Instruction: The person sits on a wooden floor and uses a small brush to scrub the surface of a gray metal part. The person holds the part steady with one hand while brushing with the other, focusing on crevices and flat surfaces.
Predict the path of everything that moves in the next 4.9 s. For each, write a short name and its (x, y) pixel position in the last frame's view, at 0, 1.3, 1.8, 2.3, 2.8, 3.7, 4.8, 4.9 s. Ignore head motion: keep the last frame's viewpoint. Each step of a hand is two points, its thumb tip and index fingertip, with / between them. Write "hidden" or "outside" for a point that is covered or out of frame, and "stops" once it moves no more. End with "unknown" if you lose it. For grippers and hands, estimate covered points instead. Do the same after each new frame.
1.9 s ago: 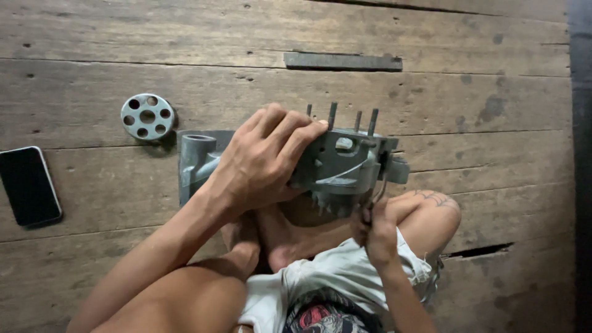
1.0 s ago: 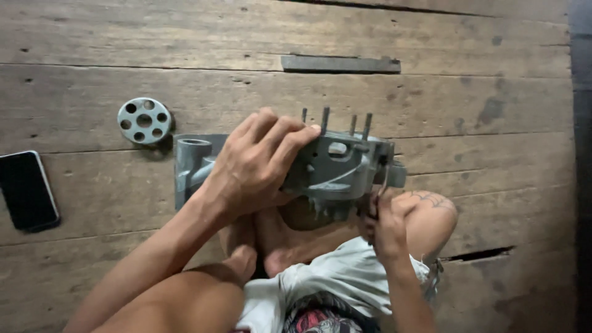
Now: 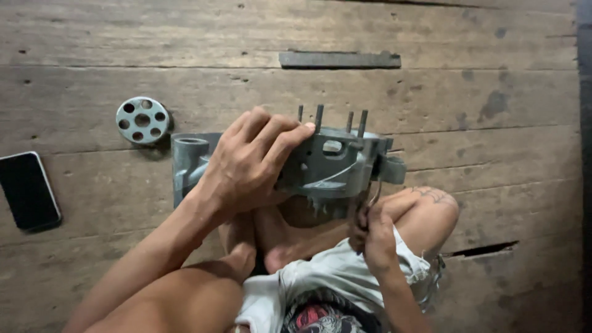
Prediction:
small scrubbing brush: (376, 195) (377, 193) (378, 190) (366, 199) (367, 196) (368, 195) (363, 194) (364, 190)
left hand: (302, 166)/(308, 128) (300, 157)/(305, 127) (304, 166)/(305, 128) (291, 153)/(305, 127) (300, 164)/(302, 127) (297, 162)/(303, 127) (299, 168)/(306, 125) (295, 161)/(304, 124)
right hand: (380, 200)/(367, 224) (378, 198)/(367, 220) (378, 197)/(363, 210) (370, 204)/(359, 226) (373, 202)/(359, 225) (372, 200)/(364, 225) (370, 201)/(358, 224) (368, 200)/(352, 213)

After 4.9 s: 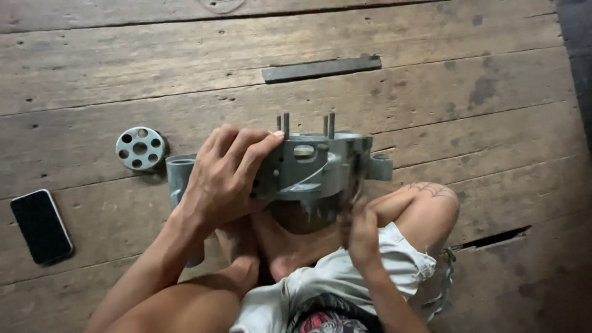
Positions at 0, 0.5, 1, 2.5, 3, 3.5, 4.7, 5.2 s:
small scrubbing brush: (357, 191) (354, 194) (363, 186) (352, 168) (351, 168) (352, 186) (362, 188) (362, 188)
left hand: (275, 171)/(277, 135) (277, 170)/(276, 134) (275, 168)/(274, 135) (265, 166)/(270, 139) (269, 169)/(270, 140) (269, 170)/(264, 136) (290, 212)/(268, 139) (304, 199)/(292, 91)
right hand: (361, 200)/(349, 214) (363, 199)/(354, 223) (366, 193)/(356, 217) (356, 179)/(353, 207) (355, 180)/(351, 206) (354, 194)/(349, 219) (366, 196)/(359, 219) (366, 194)/(356, 216)

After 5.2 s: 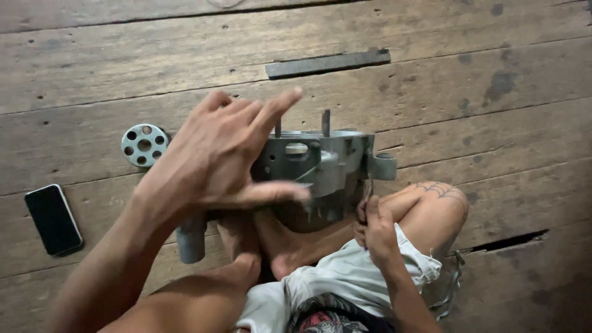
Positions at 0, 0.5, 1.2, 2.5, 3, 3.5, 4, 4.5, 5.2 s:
gray metal engine casing: (276, 174) (277, 175) (294, 169) (295, 167) (298, 167) (299, 168) (295, 170) (292, 174) (288, 174)
small scrubbing brush: (371, 189) (364, 196) (370, 184) (363, 184) (365, 187) (365, 175) (366, 176) (367, 173) (365, 190)
left hand: (307, 201)/(297, 91) (345, 197)/(324, 119) (337, 178)/(325, 111) (331, 171)/(305, 131) (330, 176)/(299, 134) (326, 182)/(300, 135) (323, 178)/(297, 134) (321, 175)/(295, 134) (321, 173)/(291, 134)
right hand: (375, 194)/(364, 217) (373, 198)/(361, 220) (382, 188)/(367, 205) (365, 191)/(355, 209) (365, 194)/(357, 216) (365, 183)/(355, 205) (366, 185)/(357, 209) (366, 180)/(360, 204) (363, 201)/(356, 220)

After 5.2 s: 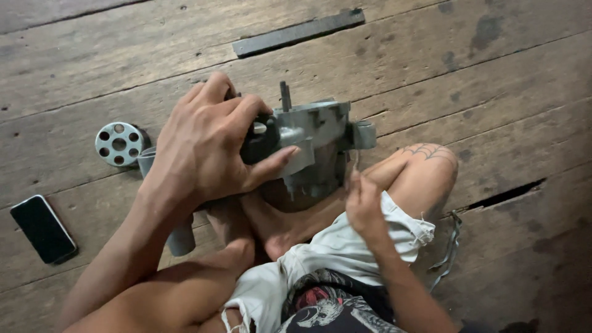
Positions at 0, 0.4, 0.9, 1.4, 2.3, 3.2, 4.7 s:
small scrubbing brush: (355, 166) (354, 171) (358, 166) (348, 167) (341, 193) (346, 151) (338, 154)
right hand: (354, 177)/(349, 197) (351, 182)/(351, 204) (355, 175)/(356, 199) (344, 174)/(333, 206) (336, 203)/(334, 234) (343, 166)/(341, 193) (337, 165)/(342, 196)

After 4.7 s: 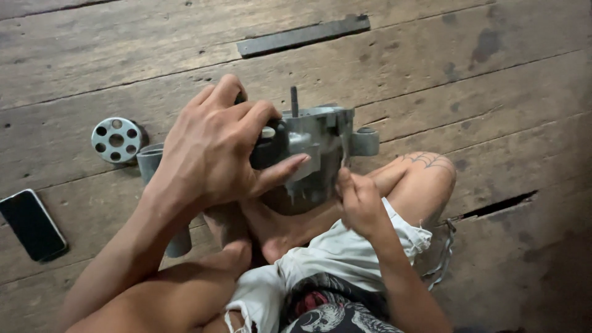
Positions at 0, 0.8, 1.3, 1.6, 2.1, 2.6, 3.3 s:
small scrubbing brush: (345, 156) (333, 149) (331, 172) (328, 150) (331, 164) (336, 185) (331, 168)
right hand: (343, 168)/(346, 198) (330, 168)/(333, 193) (326, 184)/(331, 209) (326, 169)/(324, 186) (326, 178)/(327, 202) (330, 196)/(335, 226) (329, 182)/(333, 215)

